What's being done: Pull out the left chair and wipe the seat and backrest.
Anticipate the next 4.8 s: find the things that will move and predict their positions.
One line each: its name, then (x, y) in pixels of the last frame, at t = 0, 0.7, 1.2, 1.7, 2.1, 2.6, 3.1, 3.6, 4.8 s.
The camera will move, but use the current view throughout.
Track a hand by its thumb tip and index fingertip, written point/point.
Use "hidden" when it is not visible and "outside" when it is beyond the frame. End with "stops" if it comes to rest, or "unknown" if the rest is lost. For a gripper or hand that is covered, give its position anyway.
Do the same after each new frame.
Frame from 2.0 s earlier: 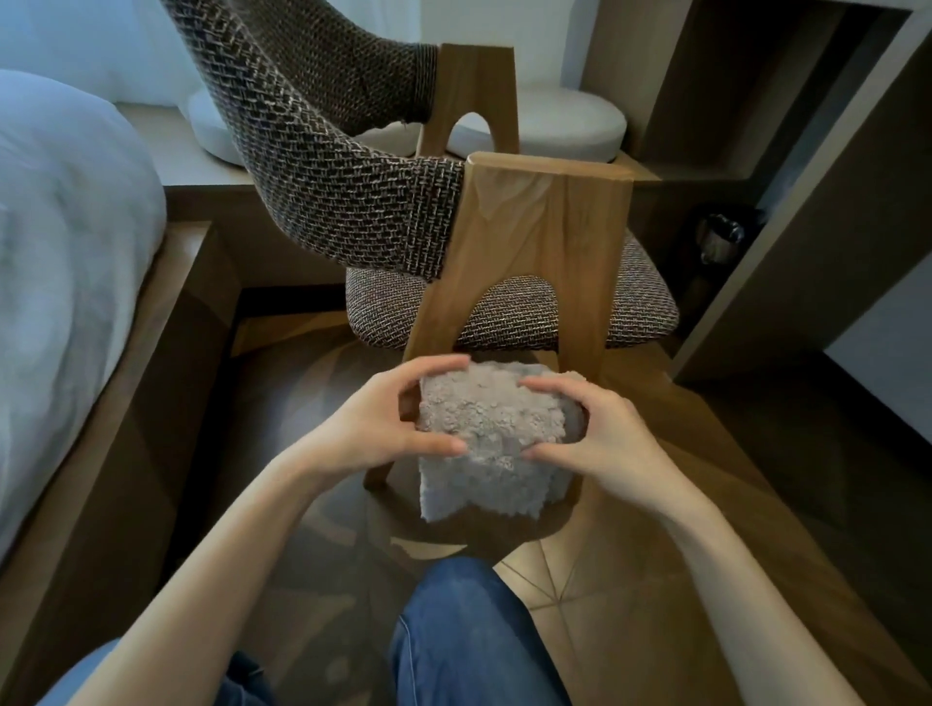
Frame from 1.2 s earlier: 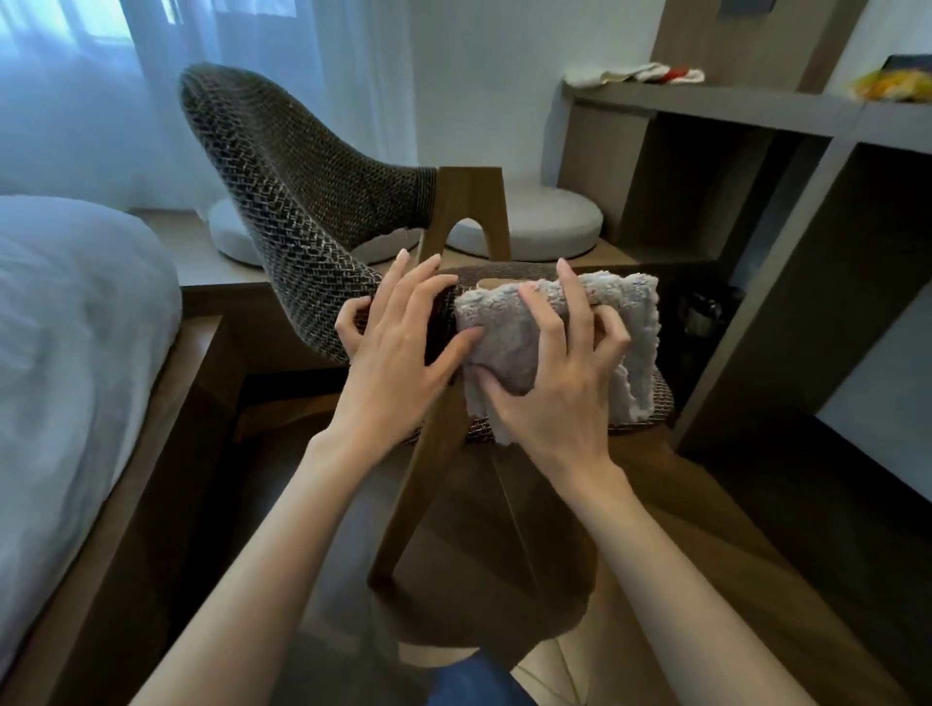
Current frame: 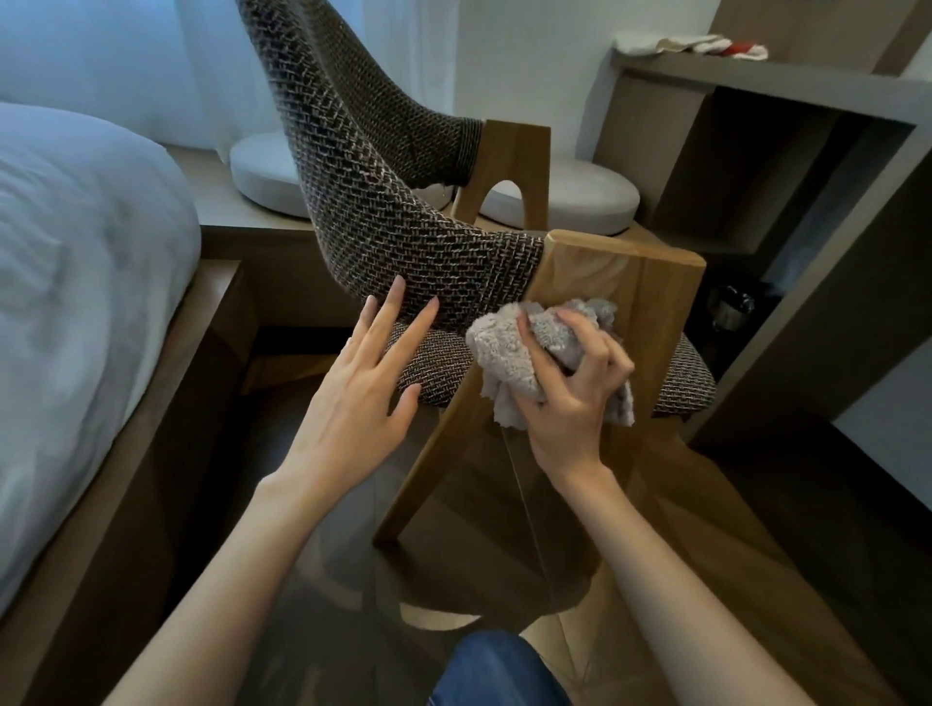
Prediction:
light grey fluffy cloth: (542, 357) (450, 451) (447, 455) (423, 490) (432, 468) (412, 510) (413, 500) (497, 406) (620, 436)
left hand: (418, 385)/(430, 297) (419, 406)/(425, 387) (428, 403)/(434, 390) (400, 459)/(413, 434) (414, 426)/(420, 418) (390, 483)/(398, 474) (404, 474)/(413, 463) (482, 368)/(476, 369) (611, 449)/(598, 427)
right hand: (514, 348)/(536, 307) (435, 453)/(450, 426) (477, 443)/(521, 429) (448, 489)/(440, 493) (460, 465)/(455, 459) (437, 501)/(434, 486) (431, 498)/(433, 484) (525, 398)/(535, 379) (639, 448)/(661, 431)

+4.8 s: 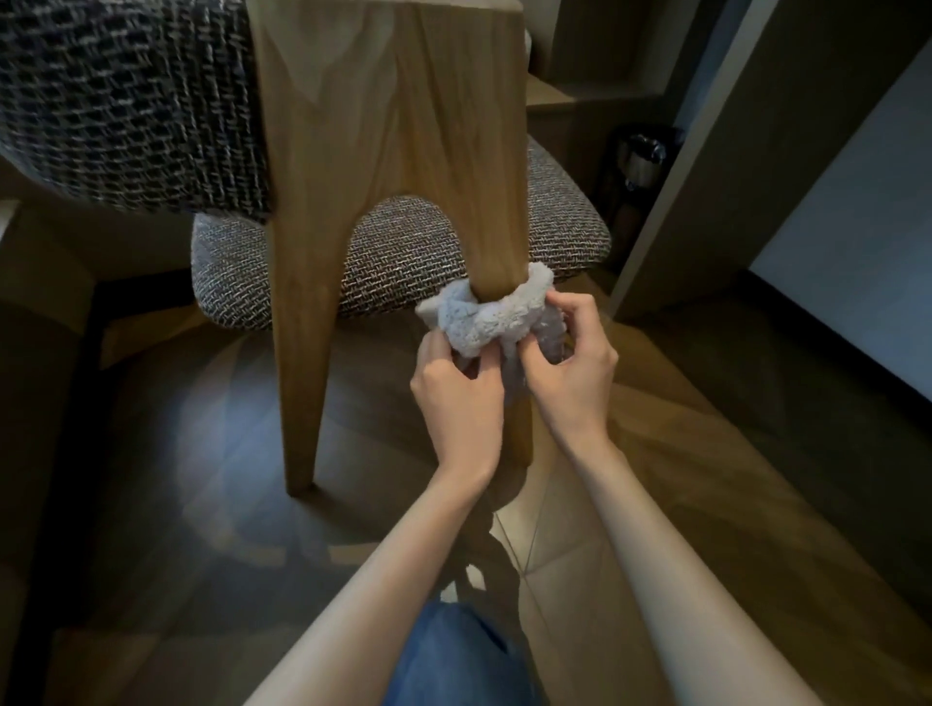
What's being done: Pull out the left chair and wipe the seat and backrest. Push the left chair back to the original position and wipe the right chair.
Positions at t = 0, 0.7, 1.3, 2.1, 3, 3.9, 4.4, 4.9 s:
light grey fluffy cloth: (495, 317) (521, 454) (509, 395) (475, 200) (211, 300) hidden hidden outside
left hand: (486, 335)/(469, 312) (512, 448)/(505, 433) (504, 384)/(504, 379) (452, 198)/(458, 219) (191, 299)/(198, 261) unknown
right hand: (520, 326)/(542, 300) (530, 451)/(536, 436) (525, 388)/(532, 373) (502, 175)/(534, 118) (259, 324)/(277, 288) unknown

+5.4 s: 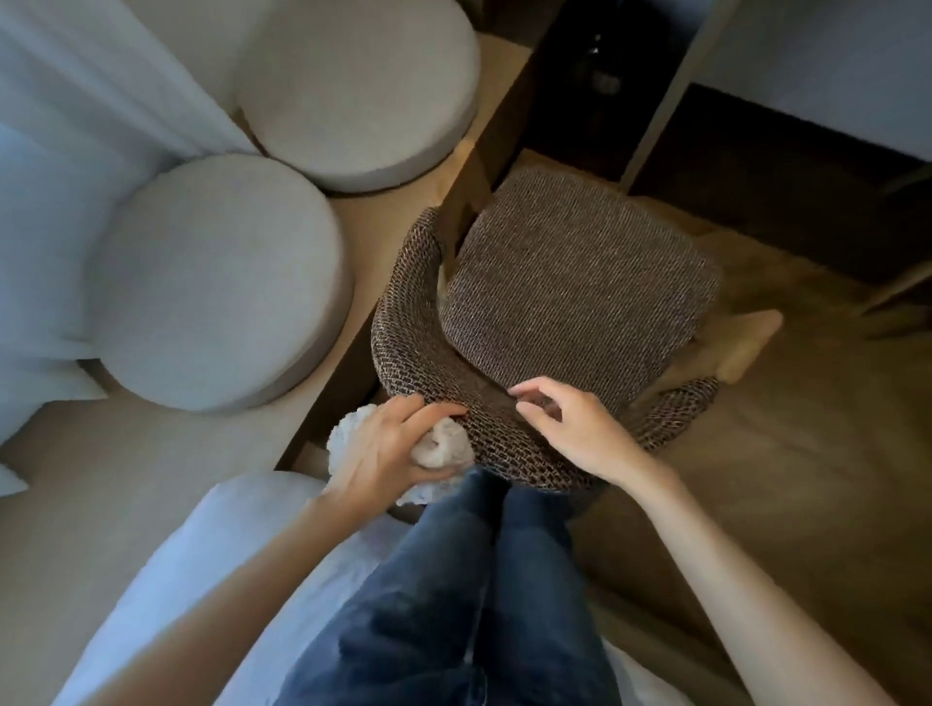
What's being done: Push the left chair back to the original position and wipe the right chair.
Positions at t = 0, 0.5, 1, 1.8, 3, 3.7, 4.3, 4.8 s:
light grey fluffy cloth: (408, 451) (415, 467) (450, 446) (535, 302) (488, 557) (484, 520) (620, 423) (605, 320)
woven upholstered wooden armchair: (539, 335) (556, 329) (569, 314) (618, 238) (596, 259) stops
left hand: (471, 460)/(461, 404) (449, 457)/(449, 408) (474, 428)/(470, 390) (555, 276)/(574, 228) (480, 537)/(489, 511) (472, 488)/(458, 492) (523, 372)/(542, 327) (552, 276)/(584, 248)
right hand: (518, 405)/(506, 397) (495, 471)/(508, 434) (493, 451)/(537, 436) (601, 292)/(636, 279) (568, 518)/(568, 515) (531, 517)/(535, 524) (621, 425)/(651, 424) (580, 337)/(587, 308)

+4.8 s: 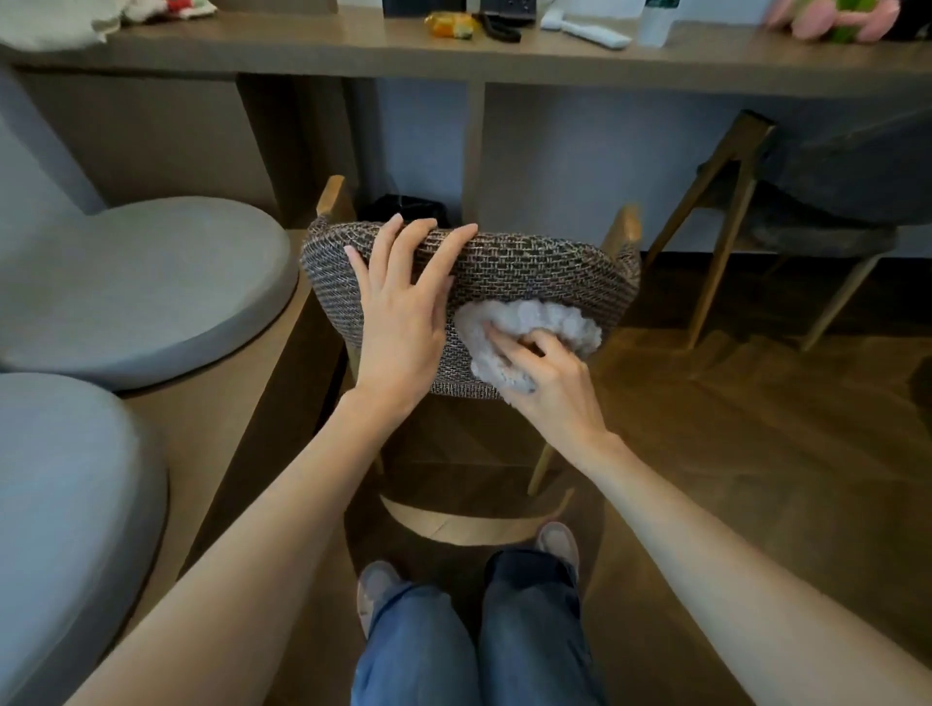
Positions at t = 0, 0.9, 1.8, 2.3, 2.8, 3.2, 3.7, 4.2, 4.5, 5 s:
light grey fluffy cloth: (521, 335) (517, 370) (582, 364) (590, 339) (604, 315) (611, 301) (628, 282) (626, 303) (609, 302) (590, 357)
left hand: (437, 277)/(460, 223) (430, 278)/(458, 222) (496, 280)/(529, 223) (526, 280)/(555, 227) (522, 279)/(556, 226) (524, 276)/(553, 228) (528, 282)/(557, 229) (535, 294)/(569, 236) stops
right hand: (504, 374)/(495, 327) (516, 404)/(488, 372) (576, 391)/(577, 350) (551, 362)/(584, 334) (611, 325)/(606, 282) (574, 300)/(615, 270) (617, 274)/(649, 251) (647, 279)/(647, 272) (610, 308)/(623, 277) (612, 337)/(628, 321)

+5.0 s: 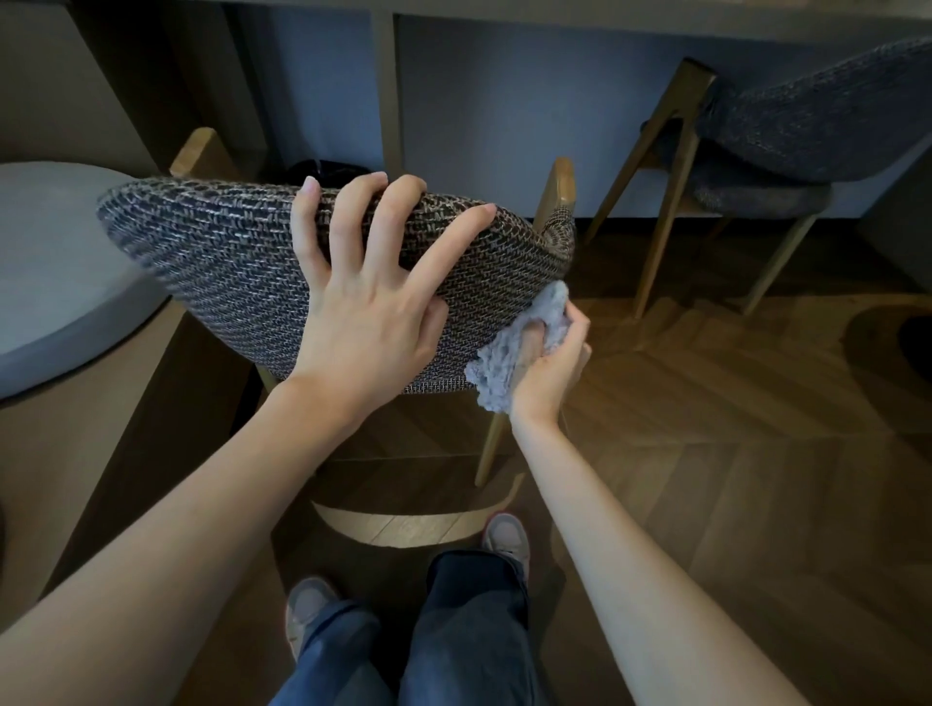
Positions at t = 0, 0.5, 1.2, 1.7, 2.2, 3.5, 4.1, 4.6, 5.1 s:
light grey fluffy cloth: (517, 346) (476, 358) (416, 372) (370, 413) (130, 565) (252, 273) (311, 358) (211, 241) (285, 369)
left hand: (421, 274)/(463, 196) (324, 265)/(370, 179) (201, 319)/(234, 199) (165, 366)/(140, 227) (140, 605)/(122, 539) (327, 305)/(257, 236) (334, 366)/(281, 337) (232, 265)/(155, 202) (303, 374)/(241, 342)
right hand: (540, 322)/(559, 301) (482, 360)/(509, 329) (396, 391)/(397, 354) (351, 426)/(337, 391) (219, 620)/(141, 538) (291, 211)/(265, 167) (291, 206)/(271, 167) (284, 203)/(266, 168) (282, 203)/(264, 169)

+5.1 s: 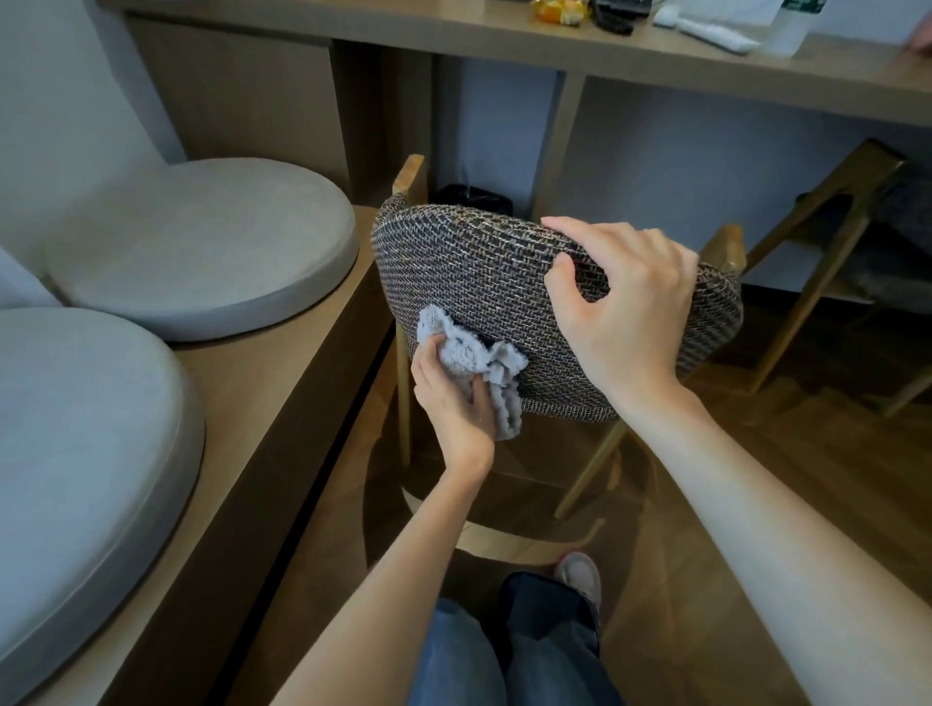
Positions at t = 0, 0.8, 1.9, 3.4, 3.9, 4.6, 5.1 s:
light grey fluffy cloth: (472, 367) (438, 340) (402, 290) (537, 370) (603, 323) (543, 419) (705, 380)
left hand: (484, 374)/(444, 337) (449, 340)/(404, 307) (402, 280)/(366, 256) (530, 369)/(480, 359) (587, 336)/(577, 324) (532, 410)/(516, 402) (559, 387)/(595, 334)
right hand: (563, 243)/(547, 214) (564, 235)/(549, 220) (559, 238)/(548, 222) (657, 349)/(629, 298) (614, 376)/(642, 332) (557, 415)/(572, 410) (702, 378)/(744, 367)

